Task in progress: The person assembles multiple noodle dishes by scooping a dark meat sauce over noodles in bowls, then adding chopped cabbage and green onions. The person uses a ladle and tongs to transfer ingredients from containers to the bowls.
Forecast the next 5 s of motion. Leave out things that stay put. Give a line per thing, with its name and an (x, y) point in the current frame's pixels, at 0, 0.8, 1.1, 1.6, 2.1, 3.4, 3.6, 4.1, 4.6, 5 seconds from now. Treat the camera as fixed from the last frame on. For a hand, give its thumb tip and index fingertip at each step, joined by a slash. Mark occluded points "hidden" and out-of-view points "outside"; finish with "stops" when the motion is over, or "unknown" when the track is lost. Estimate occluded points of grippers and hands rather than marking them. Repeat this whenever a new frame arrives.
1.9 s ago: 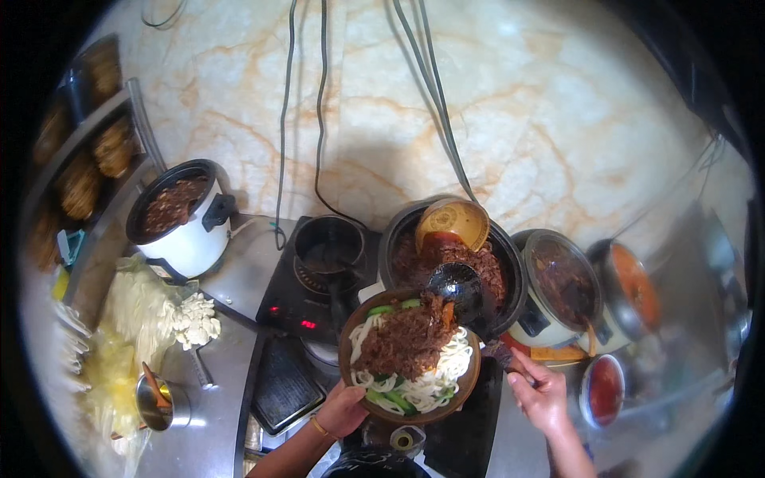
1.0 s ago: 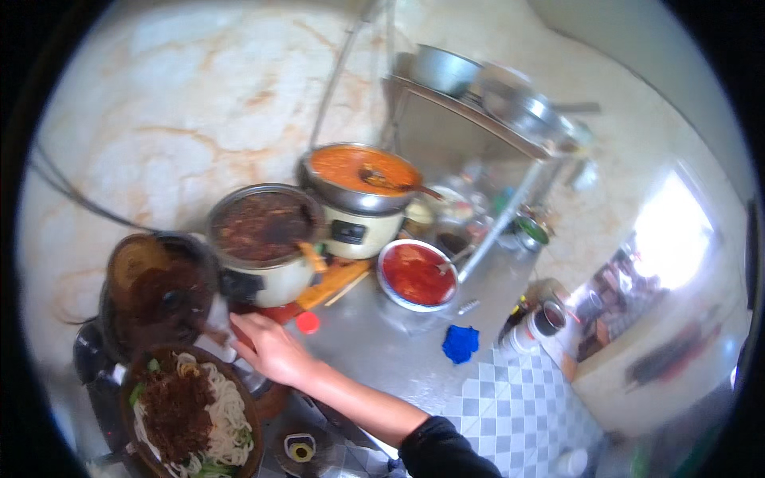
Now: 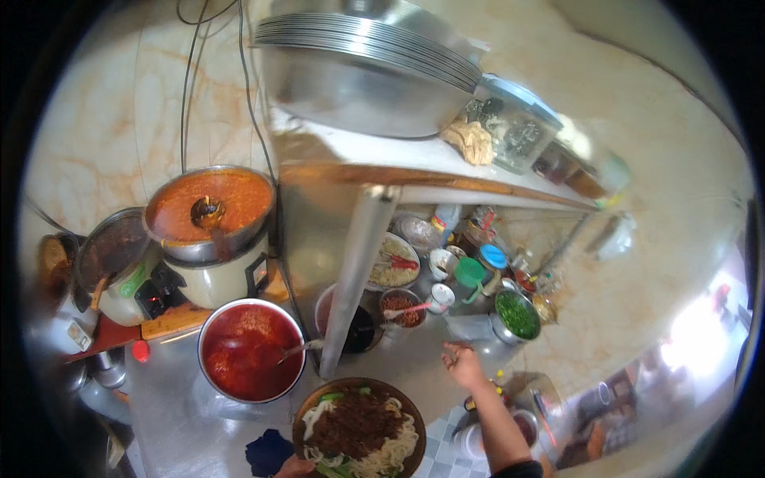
brown bowl of noodles: hidden hidden (412, 369) (393, 333) (379, 316) (387, 363) (381, 365) (361, 346) (385, 361) (411, 389)
metal tongs with red handles: (394, 259) (393, 268) (421, 280) (418, 269) (412, 267) (394, 281) stops
small metal spoon: hidden (341, 277) (341, 277) (341, 277) (341, 277) (325, 283) (328, 285) (346, 288) (320, 287) (320, 287)
pink-handled plastic spoon: (404, 311) (404, 311) (404, 311) (404, 311) (404, 311) (404, 311) (404, 311) (404, 311) (418, 325) (420, 329)
right hand: (444, 357)/(446, 345) (401, 274)/(400, 261) (429, 282)/(424, 271) (434, 271)/(425, 262) (435, 274)/(427, 264) (338, 288)/(338, 289) (344, 280)/(336, 283) (371, 280)/(363, 278) (424, 324)/(421, 326) (423, 329)/(417, 331)

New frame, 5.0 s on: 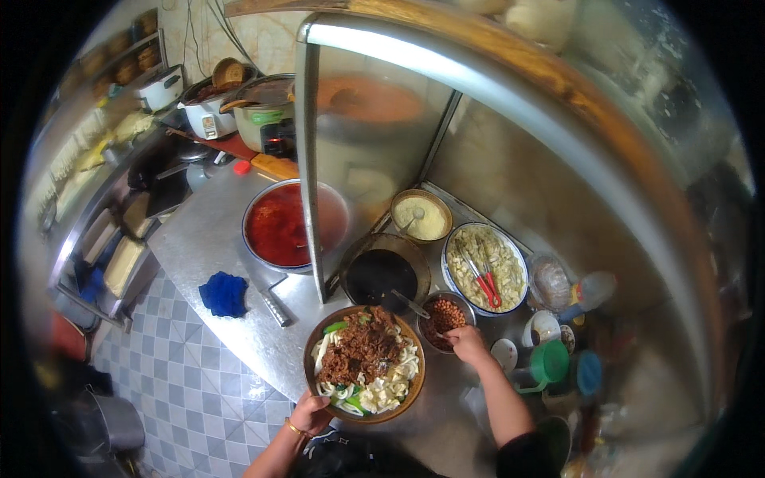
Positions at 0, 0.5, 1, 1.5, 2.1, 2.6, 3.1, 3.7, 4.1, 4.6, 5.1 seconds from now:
brown bowl of noodles: (365, 363) (380, 358) (332, 370) (340, 360) (345, 363) (345, 363) hidden hidden hidden hidden hidden
pink-handled plastic spoon: (445, 333) (449, 327) (423, 331) (423, 331) (423, 331) hidden hidden hidden hidden hidden hidden
long-handled metal sauce ladle: (410, 304) (410, 304) (398, 284) (391, 323) (373, 321) hidden hidden hidden hidden hidden hidden
left hand: (328, 400)/(339, 371) (344, 390)/(355, 366) (296, 400)/(306, 373) (300, 387)/(304, 370) (234, 391)/(239, 385) (210, 462)/(213, 459) outside unknown
right hand: (452, 341)/(446, 337) (464, 334)/(464, 321) (409, 278)/(405, 281) (439, 335)/(429, 333) (400, 426)/(393, 416) (421, 351)/(416, 335) (197, 378)/(200, 364) (101, 359)/(103, 353) (63, 410)/(64, 405) (79, 411)/(81, 409) (95, 405)/(97, 404)

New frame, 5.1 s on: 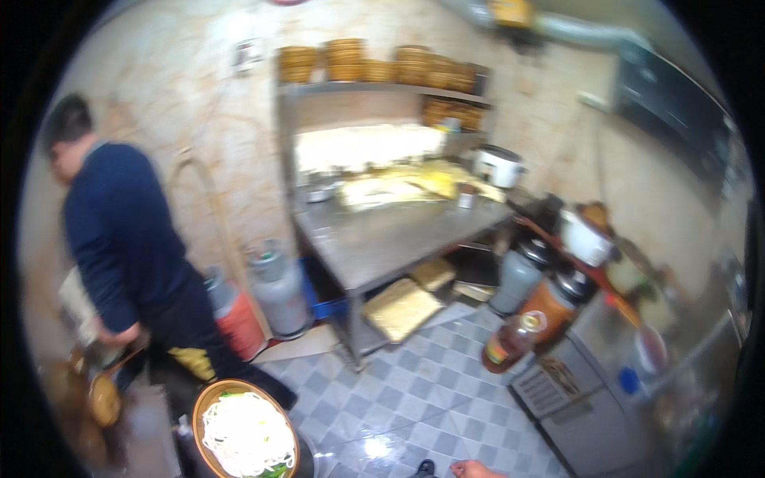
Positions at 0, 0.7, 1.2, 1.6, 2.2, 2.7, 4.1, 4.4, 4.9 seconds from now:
brown bowl of noodles: (246, 433) (524, 261) (566, 229) (570, 217) (573, 214) (575, 211) (585, 208) (582, 205) (575, 206)
black ladle with wooden handle: hidden hidden (602, 222) (598, 216) (594, 211) (593, 210) (604, 203) (595, 211) (591, 209)
left hand: outside/(235, 453) (505, 281)/(500, 278) (555, 235)/(548, 240) (560, 221)/(557, 226) unknown
right hand: (453, 472)/(449, 469) (591, 273)/(590, 274) (604, 230)/(607, 235) (599, 227)/(600, 229) (597, 221)/(596, 225) (598, 222)/(597, 225) (609, 220)/(612, 218) (597, 224)/(599, 223) (596, 220)/(595, 224)

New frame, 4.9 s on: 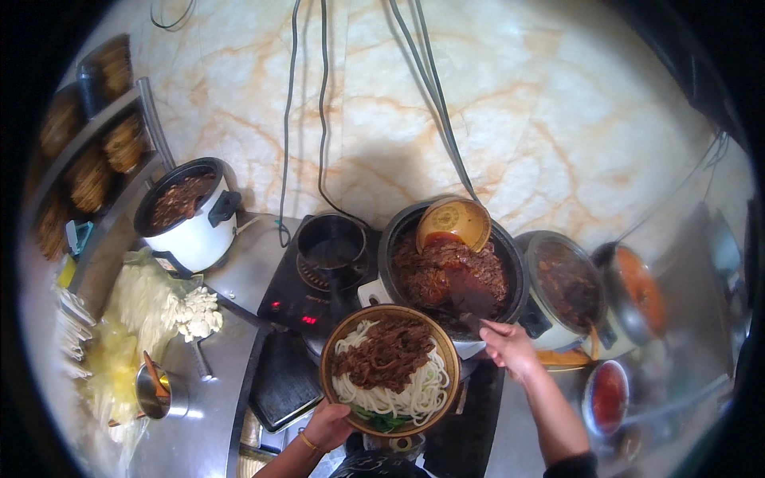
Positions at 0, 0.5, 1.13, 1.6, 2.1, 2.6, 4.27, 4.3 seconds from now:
brown bowl of noodles: (390, 370) (399, 368) (416, 355) (564, 432) (641, 467) (657, 444) (672, 400) (672, 399)
black ladle with wooden handle: (457, 312) (448, 306) (485, 291) (590, 357) hidden hidden hidden hidden
left hand: (346, 407)/(362, 380) (356, 405)/(373, 379) (363, 389)/(381, 370) (537, 473)/(544, 444) outside/(633, 465) (650, 454)/(647, 449) (670, 417)/(664, 408) (670, 415)/(664, 406)
right hand: (482, 331)/(477, 325) (485, 339)/(483, 326) (506, 337)/(511, 320) (608, 437)/(613, 425) outside (679, 412)/(680, 407) (678, 377)/(678, 371) (680, 376)/(680, 370)

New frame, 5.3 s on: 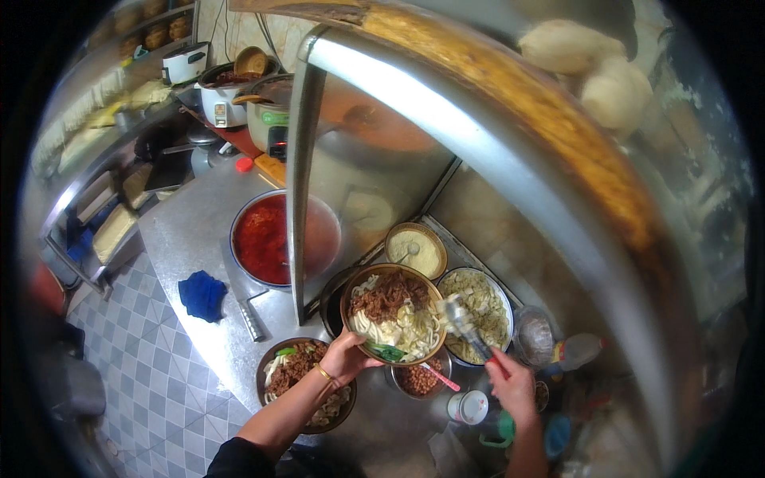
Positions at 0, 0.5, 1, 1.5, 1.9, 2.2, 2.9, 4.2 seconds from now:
brown bowl of noodles: (393, 314) (364, 336) (341, 353) (352, 332) (360, 331) (355, 322) (337, 375) (288, 375)
small metal spoon: (408, 253) (408, 253) (422, 263) (426, 275) (421, 274) (427, 275) (417, 264) (417, 264)
pink-handled plastic spoon: (441, 376) (441, 376) (441, 376) (441, 376) (441, 376) (441, 376) (436, 360) (413, 390)
left hand: (362, 339)/(374, 320) (325, 368)/(338, 344) (299, 391)/(314, 358) (318, 364)/(323, 330) (326, 360)/(333, 330) (324, 351)/(330, 321) (294, 409)/(311, 379) (246, 413)/(265, 383)
right hand: (490, 364)/(495, 349) (449, 296)/(454, 291) (431, 270)/(429, 269) (445, 292)/(441, 288) (432, 280)/(430, 278) (447, 293)/(443, 289) (445, 377)/(441, 372) (392, 309)/(386, 312)

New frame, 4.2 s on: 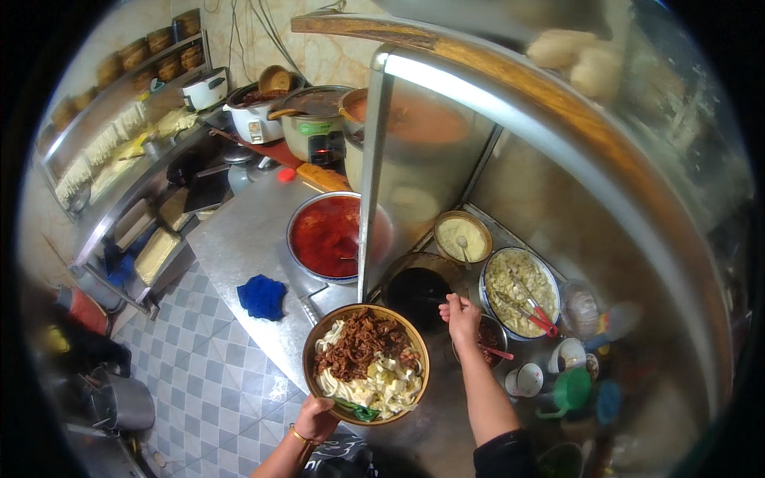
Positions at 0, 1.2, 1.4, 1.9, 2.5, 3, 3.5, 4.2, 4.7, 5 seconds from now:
brown bowl of noodles: (366, 363) (367, 368) (371, 368) (429, 439) (425, 442) hidden hidden hidden hidden hidden
long-handled metal sauce ladle: (438, 301) (431, 362) (431, 367) (448, 314) hidden hidden hidden hidden hidden hidden
left hand: (329, 403)/(343, 374) (333, 405)/(351, 381) (337, 407)/(354, 379) (389, 465)/(396, 435) (399, 467)/(404, 447) (142, 464)/(147, 457) unknown
right hand: (451, 294)/(445, 298) (497, 422)/(488, 416) (509, 406)/(497, 397) (468, 332)/(463, 323) (405, 372)/(400, 349) (216, 456)/(220, 450) (125, 385)/(128, 382) (105, 392)/(108, 390) (121, 392)/(122, 396) (129, 359)/(134, 361)

